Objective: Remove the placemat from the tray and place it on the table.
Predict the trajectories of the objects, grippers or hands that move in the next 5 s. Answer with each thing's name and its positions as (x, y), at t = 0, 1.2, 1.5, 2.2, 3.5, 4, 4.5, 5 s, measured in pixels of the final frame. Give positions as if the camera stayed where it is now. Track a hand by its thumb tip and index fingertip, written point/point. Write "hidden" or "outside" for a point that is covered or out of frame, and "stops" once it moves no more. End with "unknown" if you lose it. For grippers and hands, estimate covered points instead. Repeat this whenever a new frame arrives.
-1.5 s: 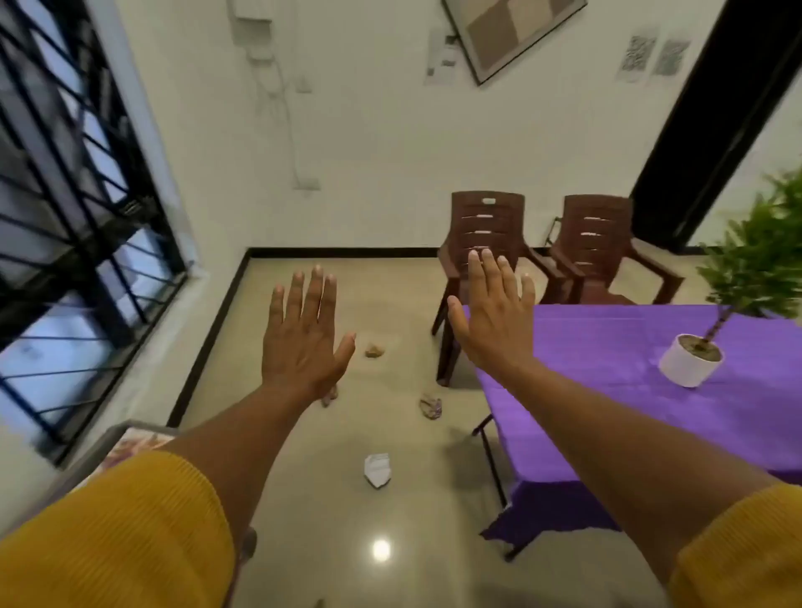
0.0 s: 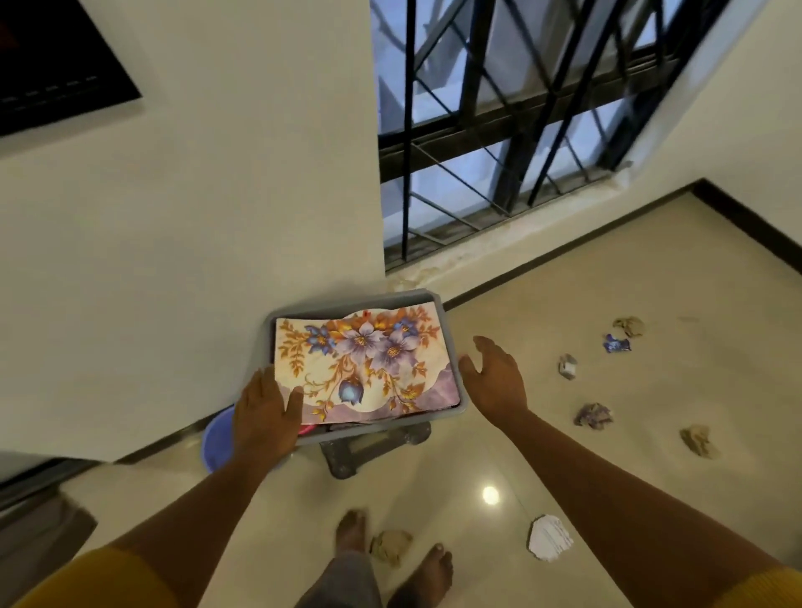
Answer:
grey plastic tray: (363, 367) (359, 357) (362, 357) (426, 366) outside hidden hidden hidden
floral placemat: (363, 364) (359, 357) (362, 357) (427, 367) outside hidden hidden hidden
left hand: (297, 389)/(266, 372) (285, 362)/(275, 367) (283, 357)/(278, 364) (359, 317)/(337, 325) outside unknown
right hand: (460, 353)/(476, 339) (429, 344)/(448, 343) (435, 342)/(451, 348) (525, 382)/(542, 405) unknown

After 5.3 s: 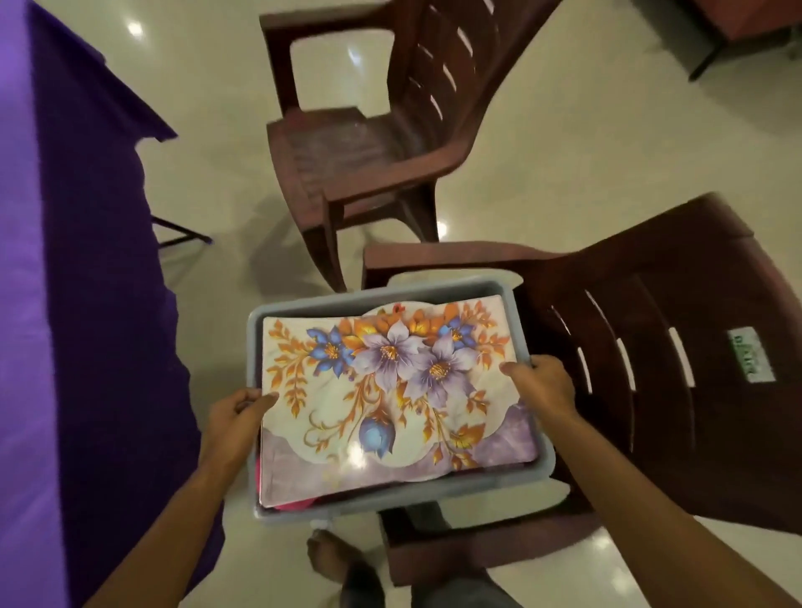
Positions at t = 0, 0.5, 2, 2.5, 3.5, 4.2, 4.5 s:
grey plastic tray: (396, 401) (411, 386) (408, 393) (408, 393) (408, 393) hidden hidden
floral placemat: (393, 396) (411, 388) (408, 388) (327, 425) outside outside outside
left hand: (274, 400)/(274, 408) (318, 388)/(316, 393) (331, 397)/(333, 375) (176, 501)/(179, 465) outside outside outside
right hand: (502, 365)/(510, 369) (496, 377)/(505, 381) (482, 394)/(490, 377) (445, 380)/(457, 367) outside outside outside

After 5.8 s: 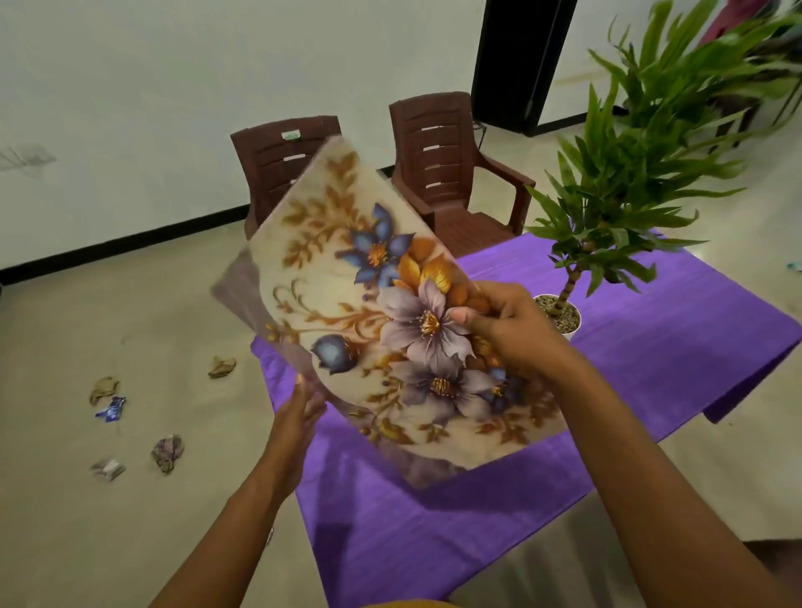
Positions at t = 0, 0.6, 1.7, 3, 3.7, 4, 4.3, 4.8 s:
floral placemat: (388, 328) (379, 385) (453, 462) (433, 491) (427, 500) stops
floral placemat: hidden hidden (303, 361) (218, 317) (225, 314) stops
left hand: (303, 376)/(317, 378) (283, 358)/(304, 352) (231, 374)/(242, 357) (145, 369)/(153, 350) (155, 368)/(165, 352) (154, 364)/(167, 347) (163, 361)/(173, 345) (162, 363)/(173, 351)
right hand: (451, 314)/(453, 312) (468, 378)/(469, 375) (526, 498)/(538, 485) (433, 547)/(458, 499) (425, 553)/(454, 507) stops

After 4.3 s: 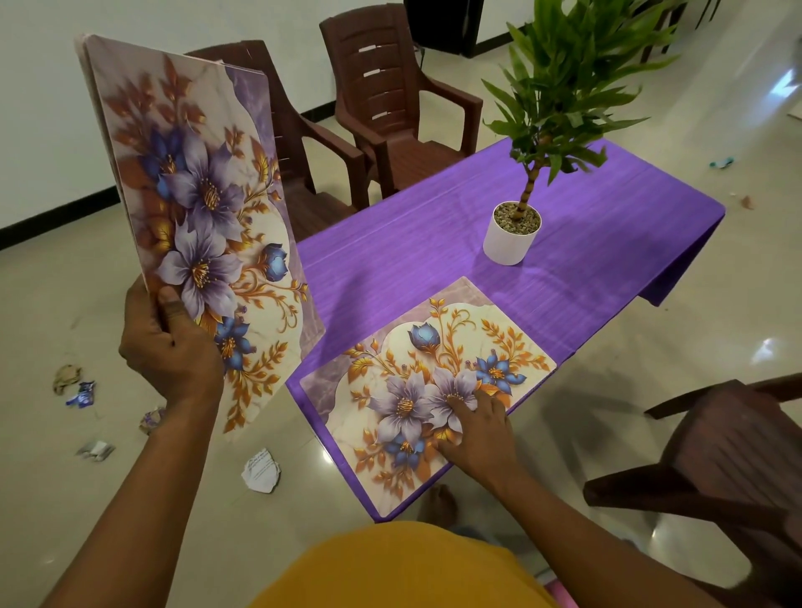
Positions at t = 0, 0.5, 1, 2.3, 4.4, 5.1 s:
floral placemat: (426, 390) (427, 390) (426, 391) (557, 271) stops
floral placemat: (211, 232) (208, 230) (212, 234) (344, 339) (656, 270) (655, 231)
left hand: (158, 284)/(161, 273) (157, 286)/(161, 280) (159, 290)/(163, 279) (263, 343)/(275, 330) unknown
right hand: (432, 433)/(450, 398) (431, 434)/(450, 396) (431, 435)/(450, 399) (439, 311)/(447, 307) (663, 212)/(639, 211) (622, 183)/(605, 190)

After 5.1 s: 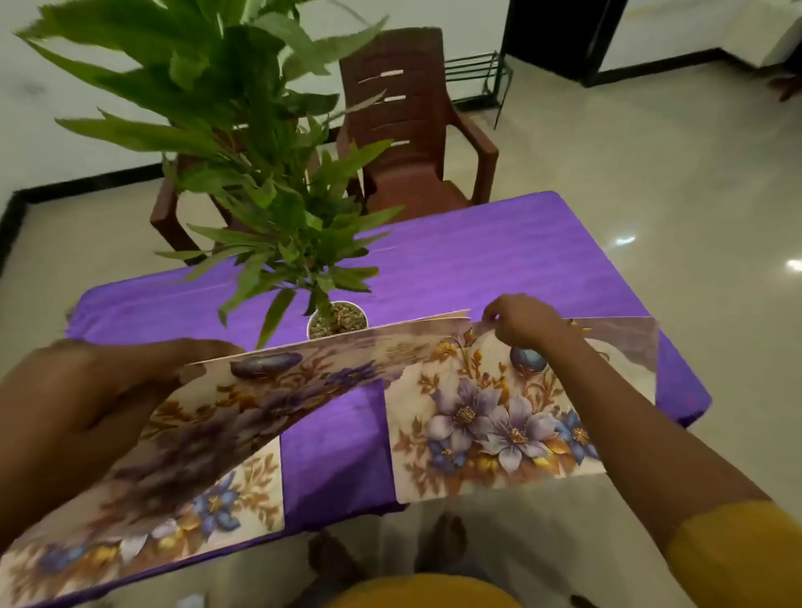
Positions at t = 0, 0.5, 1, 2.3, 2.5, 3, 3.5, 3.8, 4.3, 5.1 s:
floral placemat: (520, 407) (506, 403) (504, 399) (503, 388) (503, 387) (507, 387) stops
floral placemat: hidden (303, 419) (389, 393) (438, 421) (459, 415) (465, 402) (443, 406) (453, 404) (447, 404) (478, 392)
right hand: (499, 324)/(482, 324) (507, 449)/(492, 389) (526, 469)/(494, 385) (528, 448)/(496, 386) (528, 449)/(497, 390) (533, 453)/(502, 393) (530, 437)/(500, 390) (530, 441)/(500, 391) (531, 437)/(503, 392) (534, 435)/(502, 390)

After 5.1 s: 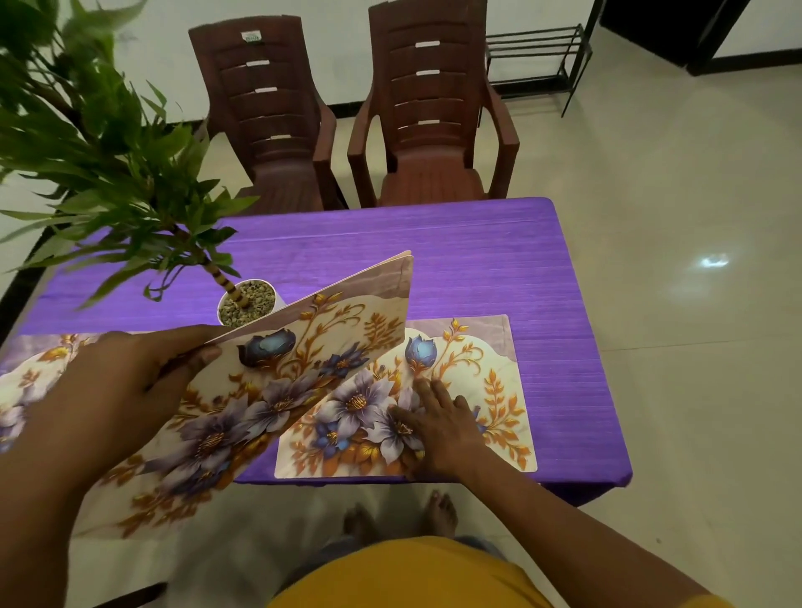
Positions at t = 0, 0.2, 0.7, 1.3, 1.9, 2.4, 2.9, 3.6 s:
floral placemat: (405, 396) (404, 398) (403, 403) (411, 419) stops
floral placemat: (257, 401) (267, 390) (268, 356) (484, 283) (772, 313) outside outside (706, 129)
floral placemat: hidden hidden hidden hidden hidden hidden (733, 165) (646, 127)
left hand: (208, 347)/(222, 322) (219, 336)/(232, 300) (222, 300)/(251, 284) (425, 226)/(447, 225) (706, 264)/(717, 266) (770, 237)/(770, 231) (727, 148)/(728, 142) (648, 132)/(629, 140)
right hand: (410, 455)/(394, 401) (409, 458)/(395, 402) (401, 456)/(395, 402) (542, 346)/(547, 339) outside outside outside (750, 97)/(740, 88)

